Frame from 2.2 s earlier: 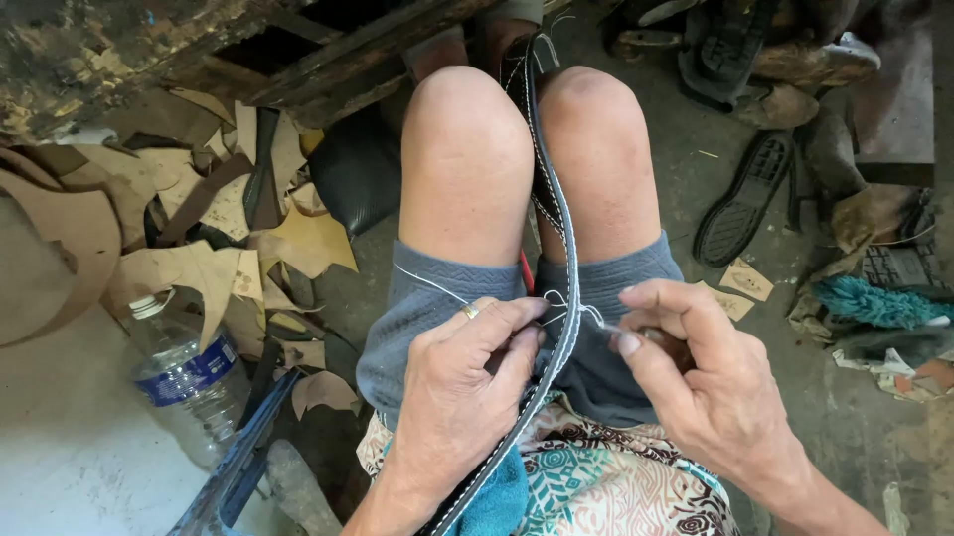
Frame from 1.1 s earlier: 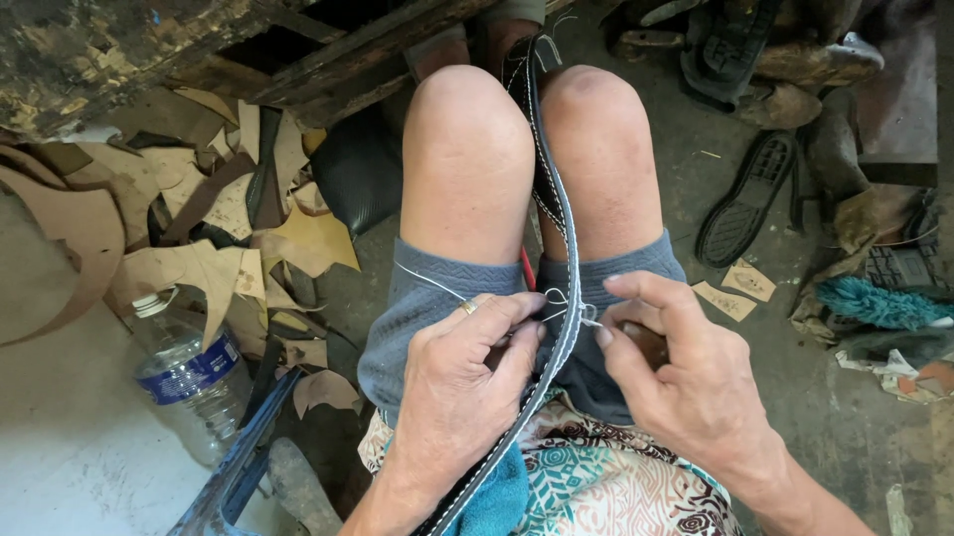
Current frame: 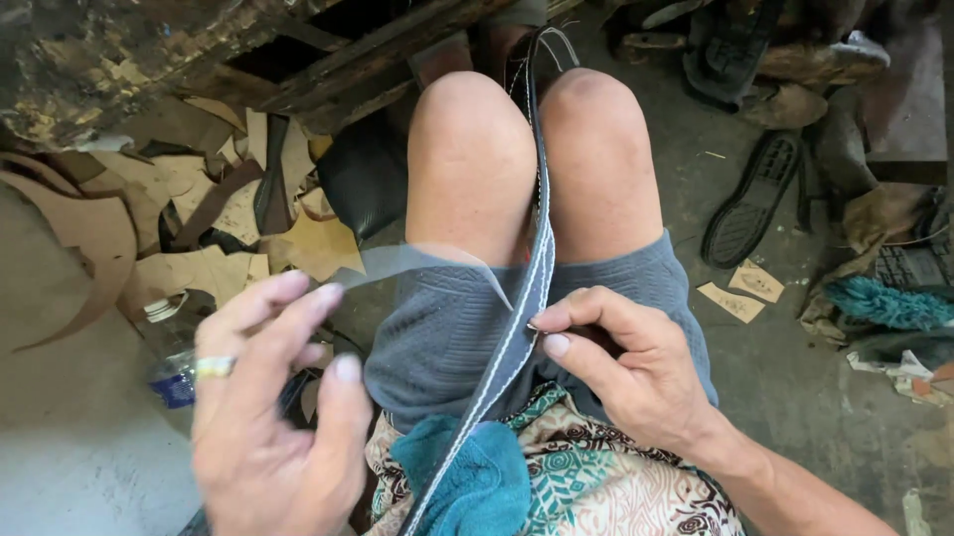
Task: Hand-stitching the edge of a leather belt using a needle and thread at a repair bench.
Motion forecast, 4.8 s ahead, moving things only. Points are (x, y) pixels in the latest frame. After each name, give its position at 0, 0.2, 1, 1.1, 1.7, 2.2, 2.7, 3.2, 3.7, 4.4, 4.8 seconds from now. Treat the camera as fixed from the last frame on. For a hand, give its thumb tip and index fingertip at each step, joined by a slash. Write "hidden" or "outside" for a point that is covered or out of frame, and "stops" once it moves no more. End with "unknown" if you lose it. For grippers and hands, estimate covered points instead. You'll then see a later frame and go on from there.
black leather belt with white stitching: (537, 286) (548, 290) (549, 287) (550, 287) (536, 285) (543, 279) (538, 281) (528, 280) (523, 272) (589, 276) (600, 287)
wooden-handled stitching awl: (584, 337) (606, 346) (610, 342) (610, 342) (554, 320) (601, 311) (574, 321) (563, 313) (554, 306) (645, 324) (651, 323)
white thread: (484, 272) (487, 281) (487, 277) (487, 277) (475, 274) (473, 269) (471, 268) (465, 269) (463, 265) (497, 271) (492, 313)
left hand: (340, 357)/(330, 291) (520, 393)/(528, 322) (511, 365)/(527, 313) (513, 365)/(526, 312) (498, 351)/(520, 307) (501, 342)/(526, 310) (504, 347)/(523, 310) (483, 347)/(515, 309) (478, 343)/(512, 305) (495, 313)/(505, 276) (545, 373)/(532, 385)
right hand: (553, 340)/(543, 328) (566, 349)/(560, 331) (578, 336)/(567, 324) (576, 336)/(566, 324) (559, 322)/(550, 324) (572, 319)/(561, 317) (569, 321)/(552, 324) (551, 324)/(540, 321) (543, 314)/(537, 318) (611, 323)/(607, 310) (624, 326)/(626, 302)

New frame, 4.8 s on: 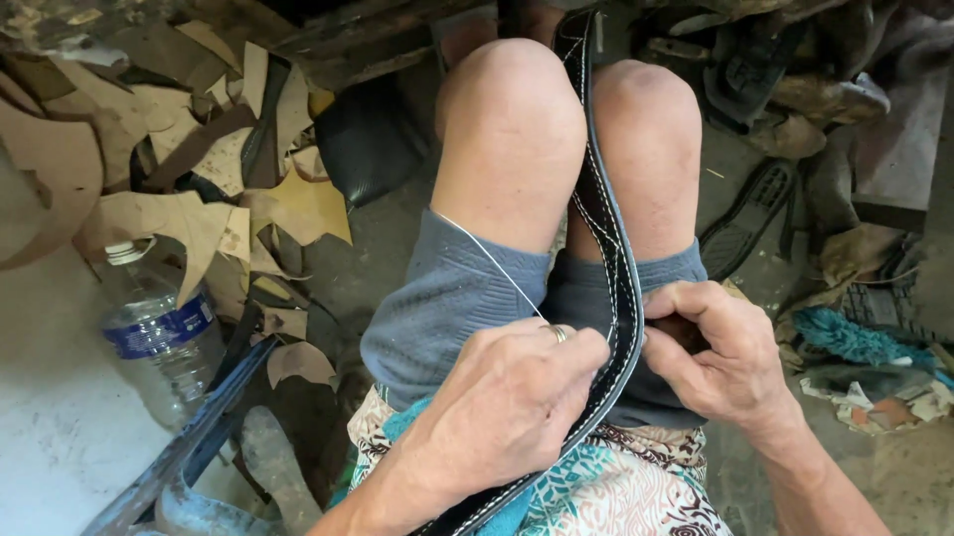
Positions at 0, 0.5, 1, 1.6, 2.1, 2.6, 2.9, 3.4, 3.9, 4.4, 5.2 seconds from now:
black leather belt with white stitching: (626, 289) (624, 291) (618, 290) (625, 292) (628, 295) (629, 296) (599, 305) (561, 298) (583, 290) stops
wooden-handled stitching awl: (674, 331) hidden hidden (652, 316) (688, 329) (684, 320) (647, 468) (617, 340) (642, 342) (649, 343) (642, 340)
white thread: (529, 302) (564, 333) (497, 295) (500, 289) (500, 288) (500, 288) (486, 294) (399, 327) (476, 277) stops
left hand: (577, 370)/(566, 381) (540, 330)/(568, 349) (565, 342)/(601, 306) (592, 326)/(612, 306) (597, 330)/(613, 307) (595, 333)/(611, 308) (536, 348)/(579, 343) (421, 447)/(430, 481) (543, 370)/(551, 308) (539, 359)/(557, 308) (538, 358)/(561, 312)
right hand: (646, 330)/(651, 307) (632, 329)/(634, 324) (632, 322)/(631, 319) (659, 321)/(652, 298) (667, 327)/(673, 285) (659, 309)/(657, 281) (604, 460)/(595, 450) (587, 344)/(576, 328) (608, 343)/(593, 323) (616, 340)/(601, 327) (614, 337)/(593, 329)

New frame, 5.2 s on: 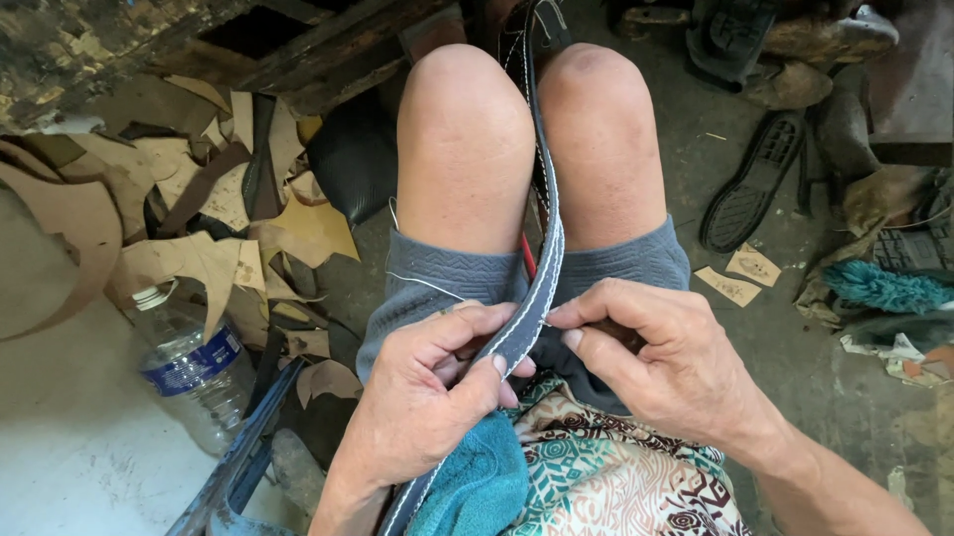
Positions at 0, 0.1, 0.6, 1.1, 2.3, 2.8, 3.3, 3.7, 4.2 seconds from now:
black leather belt with white stitching: (544, 283) (544, 283) (524, 281) (517, 275) (581, 282) (580, 284) (592, 287) stops
wooden-handled stitching awl: (604, 331) (599, 329) hidden hidden (598, 318) (613, 321) (628, 324) (639, 326) (663, 329)
white thread: (438, 289) (438, 289) (425, 284) (416, 281) (446, 284) (464, 297) (465, 297) (466, 296) (477, 304)
left hand: (503, 360)/(523, 311) (508, 357)/(525, 310) (485, 347)/(510, 302) (475, 345)/(503, 301) (525, 337)/(550, 323) (523, 355)/(552, 338) (545, 345)/(573, 319) (543, 333)/(555, 300) (540, 345)/(577, 306)
right hand: (576, 330)/(554, 324) (577, 330)/(553, 326) (546, 331)/(531, 312) (538, 320)/(529, 318) (592, 328)/(603, 329) (605, 322)/(606, 331) (617, 326)/(612, 305) (620, 331)/(626, 308) (642, 332)/(638, 306)

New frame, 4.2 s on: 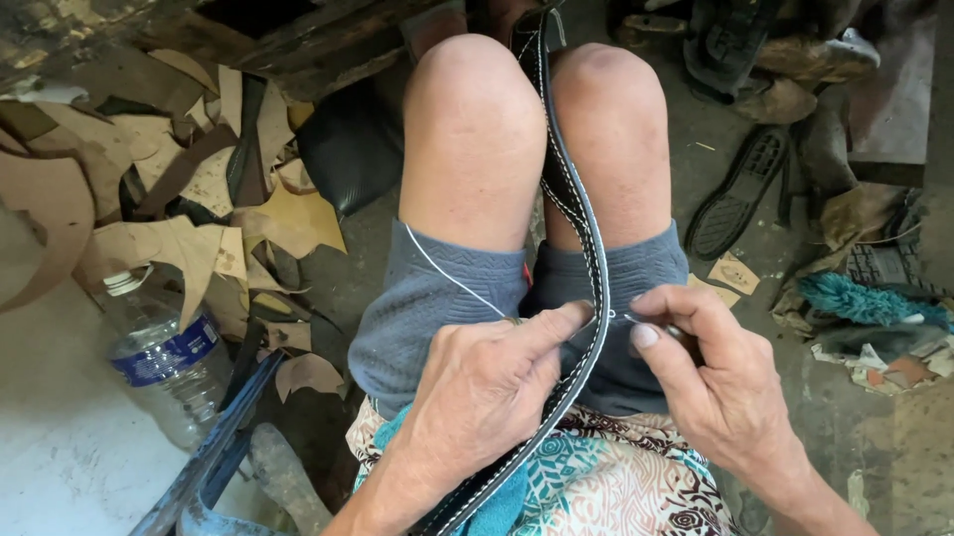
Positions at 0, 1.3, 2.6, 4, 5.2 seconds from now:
black leather belt with white stitching: (599, 286) (604, 285) (580, 289) (586, 284) (601, 282)
wooden-handled stitching awl: (668, 332) (661, 327) (622, 316) (599, 332) (618, 317)
white thread: (483, 301) (479, 308) (503, 293) (484, 285) (455, 286)
left hand: (548, 344)/(587, 306) (534, 357)/(594, 302) (488, 340)/(498, 291) (548, 370)/(582, 314) (521, 363)/(539, 348)
right hand: (646, 334)/(642, 309) (634, 323)/(629, 314) (605, 323)/(598, 308) (608, 331)/(604, 324) (617, 328)/(618, 320)

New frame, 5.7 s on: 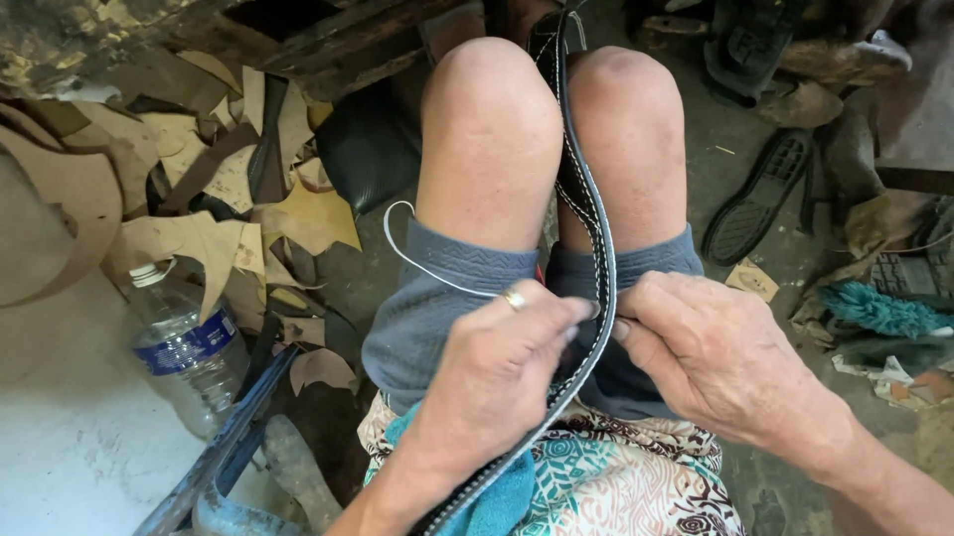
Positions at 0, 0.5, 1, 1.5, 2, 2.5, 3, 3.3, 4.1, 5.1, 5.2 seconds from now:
black leather belt with white stitching: (607, 286) (612, 286) (604, 287) (604, 288) (559, 296) (568, 291) (575, 284) (576, 283) (582, 285) (604, 283) (604, 283)
wooden-handled stitching awl: (620, 319) (650, 325) (680, 333) (677, 329) (658, 446) (628, 347) (640, 348) (637, 347) (599, 343) (662, 344) (660, 346)
white thread: (474, 292) (476, 299) (572, 312) (576, 315) (443, 319) (518, 314) (482, 293) (480, 293) (481, 295) (493, 293) (477, 279)
left hand: (567, 324)/(591, 308) (573, 346)/(597, 327) (547, 316)/(570, 298) (558, 324)/(569, 304) (484, 399)/(497, 398) (512, 386)/(519, 305) (534, 359)/(552, 316) (535, 358)/(558, 321) (545, 359)/(571, 326) (552, 357)/(556, 350) (550, 348)/(559, 320)
right hand: (616, 328)/(623, 323) (628, 323)/(625, 303) (656, 326)/(653, 288) (646, 317)/(647, 284) (607, 443)/(595, 431) (583, 347)/(578, 332) (594, 344)/(588, 335) (592, 344)/(589, 335) (601, 337)/(590, 341) (621, 347)/(625, 339) (619, 349)/(623, 341)

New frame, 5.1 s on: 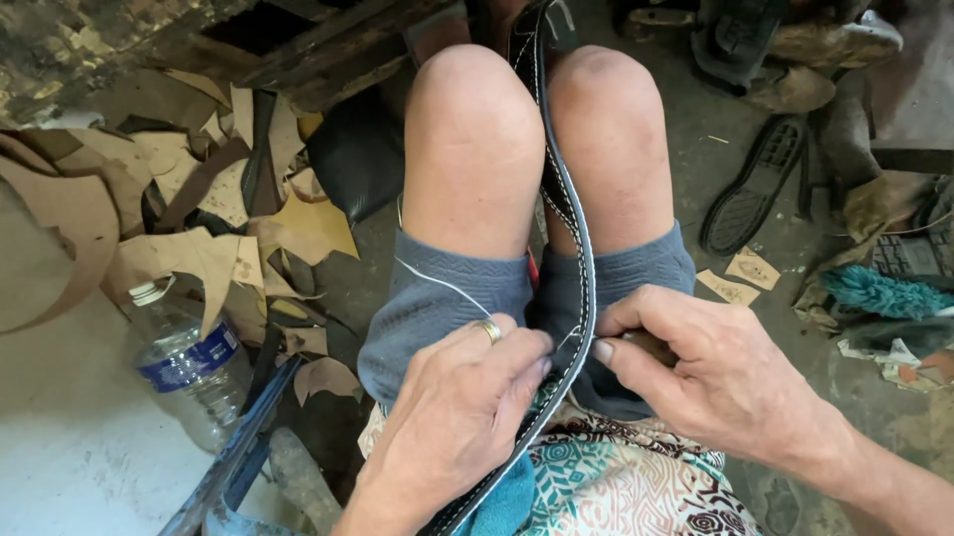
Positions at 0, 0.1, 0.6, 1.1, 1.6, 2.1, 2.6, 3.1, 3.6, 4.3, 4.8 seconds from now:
black leather belt with white stitching: (587, 286) (587, 287) (587, 288) (593, 289) (584, 290) (585, 290) (589, 291) (579, 288) (581, 289) (582, 287) (551, 294)
wooden-handled stitching awl: (647, 345) (645, 348) (647, 348) (658, 347) (623, 343) (600, 335) (632, 334) (665, 332) (677, 349) (657, 349) (658, 518)
white thread: (474, 302) (456, 290) (533, 305) (490, 320) (527, 365) (429, 326) (423, 326) (423, 326) (556, 337) (558, 336) (427, 341)
left hand: (536, 364)/(540, 356) (532, 356)/(539, 328) (524, 349)/(545, 327) (535, 375)/(562, 369) (493, 386)/(500, 386) (546, 343)/(568, 326) (548, 361)/(572, 339) (534, 342)/(566, 334) (529, 343)/(564, 323) (531, 342)/(561, 321) (495, 392)/(510, 407)
right hand: (607, 350)/(611, 341) (604, 353)/(609, 344) (607, 352)/(609, 343) (614, 348)/(618, 343) (604, 352)/(602, 340) (596, 344)/(600, 343) (597, 341)/(600, 322) (645, 334)/(630, 293) (636, 346)/(647, 297) (621, 345)/(627, 293) (597, 515)/(591, 498)

